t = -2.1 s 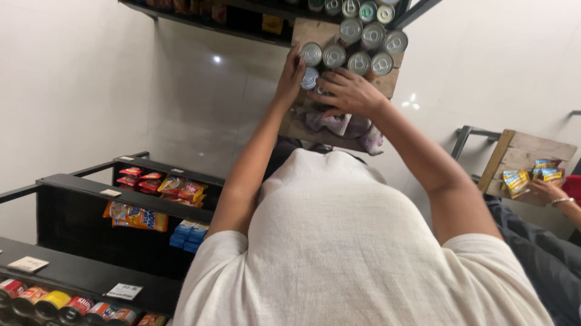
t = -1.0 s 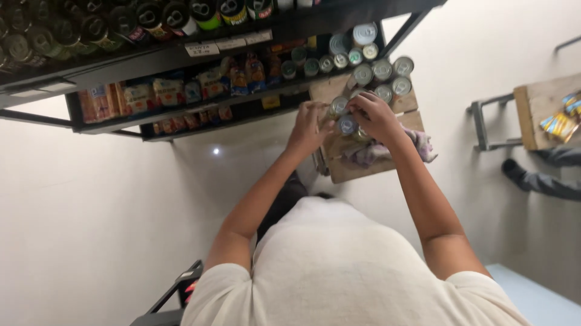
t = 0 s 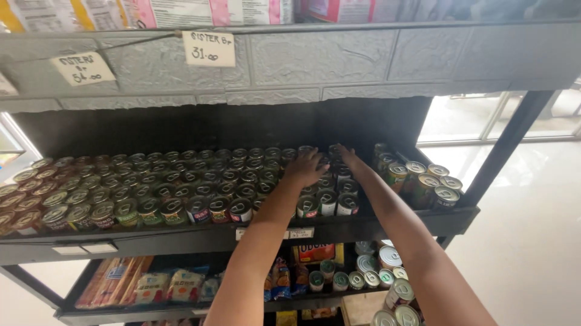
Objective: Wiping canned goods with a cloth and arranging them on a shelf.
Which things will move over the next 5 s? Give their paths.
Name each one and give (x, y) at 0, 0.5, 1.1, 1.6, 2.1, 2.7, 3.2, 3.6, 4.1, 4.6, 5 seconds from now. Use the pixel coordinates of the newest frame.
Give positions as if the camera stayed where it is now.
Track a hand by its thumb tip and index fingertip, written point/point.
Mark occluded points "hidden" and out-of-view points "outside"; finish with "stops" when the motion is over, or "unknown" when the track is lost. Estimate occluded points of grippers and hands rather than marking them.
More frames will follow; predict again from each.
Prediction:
left hand: (327, 166)/(320, 156) (329, 162)/(324, 151) (349, 222)/(341, 203) outside/(356, 300) outside/(374, 320) outside outside outside outside outside outside
right hand: (334, 142)/(340, 145) (339, 144)/(341, 153) (364, 207)/(368, 190) (421, 288)/(417, 279) outside outside outside outside outside outside outside

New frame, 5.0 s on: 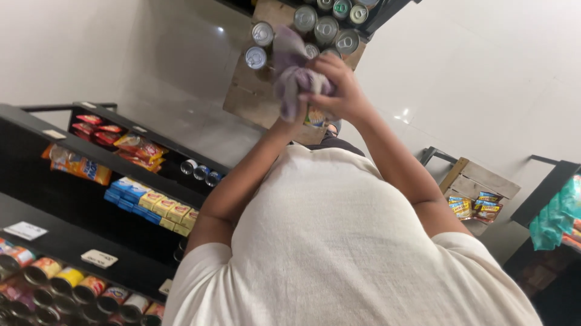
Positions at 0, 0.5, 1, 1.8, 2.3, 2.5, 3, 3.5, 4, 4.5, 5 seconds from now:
purple and grey cloth: (296, 77) (344, 54) (322, 52) (290, 43) (326, 61) (347, 63) (309, 63) (358, 57) outside outside outside
green and yellow label can: (315, 116) (319, 99) (322, 97) (309, 78) (323, 101) (297, 60) (291, 69) (329, 96) (325, 0) outside outside
left hand: (297, 88)/(306, 68) (297, 80)/(321, 65) (324, 79)/(324, 63) (301, 53)/(316, 51) (334, 92)/(336, 83) (292, 44)/(302, 49) (286, 56)/(293, 50) (333, 77)/(335, 78) (341, 25)/outside outside outside
right hand: (300, 104)/(303, 76) (373, 34)/(367, 25) (338, 55)/(344, 46) (350, 47)/(339, 41) (371, 47)/(367, 48) (391, 65)/(408, 33) (306, 62)/(314, 43) (350, 54)/(343, 57) (362, 1)/outside outside outside

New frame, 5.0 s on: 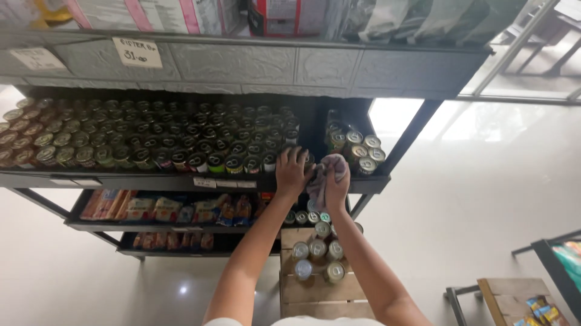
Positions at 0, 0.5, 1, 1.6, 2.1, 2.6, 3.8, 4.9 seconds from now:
purple and grey cloth: (327, 178) (341, 207) (338, 230) (343, 218) (310, 226) (308, 237) (288, 215) (305, 220)
green and yellow label can: (307, 161) (276, 132) stops
orange and yellow Fresca tuna can: (303, 270) (303, 270) (303, 270) (295, 242) (307, 245) (294, 215) (269, 209) (288, 180)
left hand: (315, 162)/(307, 150) (301, 228)/(298, 213) (303, 241)/(291, 234) (291, 242)/(300, 240) (313, 241)/(315, 242) (287, 209)/(307, 215) (262, 205)/(281, 204) (281, 181)/(286, 175)
right hand: (325, 162)/(335, 156) (352, 191)/(352, 189) (349, 217)/(346, 211) (352, 212)/(343, 208) (308, 221)/(310, 222) (303, 239)/(300, 228) (285, 237)/(281, 227) (280, 200)/(287, 171)

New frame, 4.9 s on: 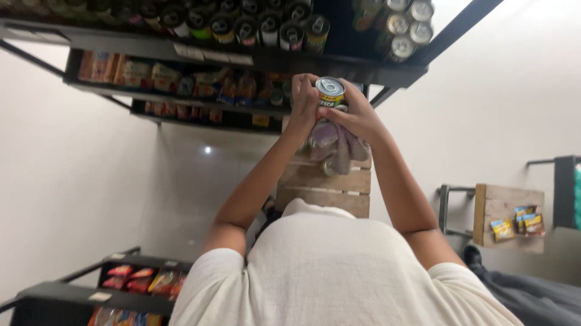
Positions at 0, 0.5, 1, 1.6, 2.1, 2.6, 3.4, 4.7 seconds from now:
purple and grey cloth: (337, 145) (339, 101) (327, 91) (329, 89) (328, 165) (351, 169) (374, 160) (486, 197)
orange and yellow Fresca tuna can: (330, 94) (338, 51) (315, 56) (309, 49) (303, 44) stops
green and yellow label can: (329, 168) (329, 168) (329, 168) (329, 168) (329, 168) (329, 168) (383, 177) (518, 204)
left hand: (318, 95)/(324, 87) (312, 62)/(323, 34) (322, 27)/(323, 17) (323, 52)/(324, 49) (325, 178)/(325, 168) (318, 186)/(323, 159) (361, 163)/(360, 178) (464, 184)/(444, 201)
right hand: (312, 117)/(326, 82) (323, 66)/(344, 40) (312, 68)/(325, 51) (347, 64)/(347, 60) (327, 167)/(335, 150) (363, 157)/(368, 152) (368, 155)/(371, 164) (476, 196)/(483, 201)

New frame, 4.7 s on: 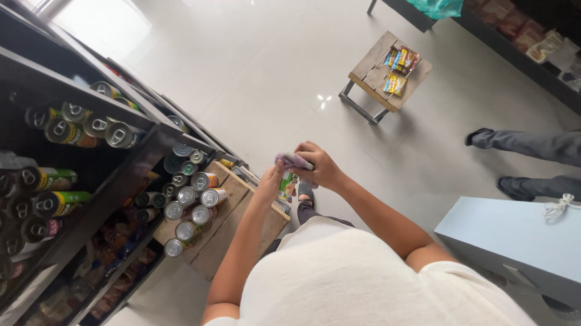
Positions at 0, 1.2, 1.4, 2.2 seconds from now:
purple and grey cloth: (295, 163) (260, 172) (214, 209) (177, 191)
green and yellow label can: (288, 185) (258, 186) (252, 186) (233, 184)
left hand: (282, 161)/(291, 177) (218, 193)/(247, 182) (181, 199)/(210, 183) (188, 193)/(197, 178)
right hand: (288, 171)/(297, 167) (258, 180)/(258, 178) (213, 223)/(206, 220) (159, 182)/(171, 184)

